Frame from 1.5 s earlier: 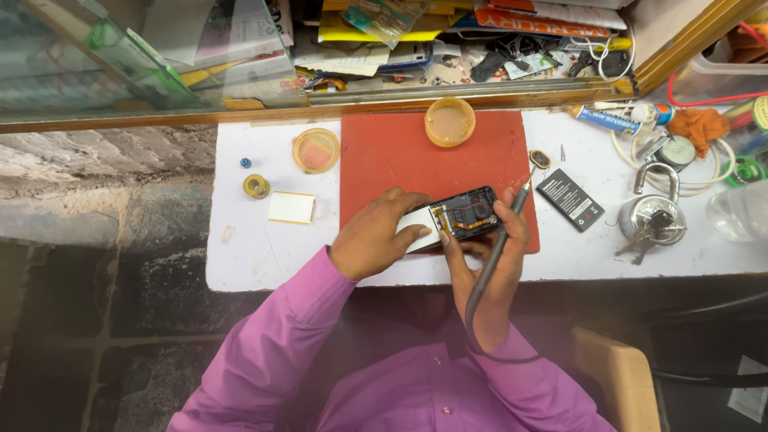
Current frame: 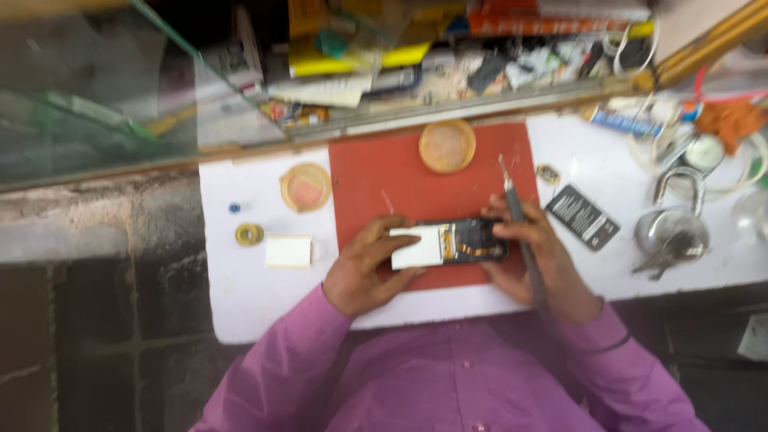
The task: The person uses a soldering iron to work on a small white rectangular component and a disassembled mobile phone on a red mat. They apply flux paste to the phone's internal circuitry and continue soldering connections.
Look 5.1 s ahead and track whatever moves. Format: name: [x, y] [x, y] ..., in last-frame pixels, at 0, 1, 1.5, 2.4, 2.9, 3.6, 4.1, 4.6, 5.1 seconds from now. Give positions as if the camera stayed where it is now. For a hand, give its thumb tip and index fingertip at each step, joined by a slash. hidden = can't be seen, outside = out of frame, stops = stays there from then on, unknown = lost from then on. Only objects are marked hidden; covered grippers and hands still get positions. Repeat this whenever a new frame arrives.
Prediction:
left hand: [418, 272]/[418, 238] [419, 270]/[442, 243] [425, 263]/[444, 244] [421, 266]/[445, 245] [419, 270]/[444, 252] stops

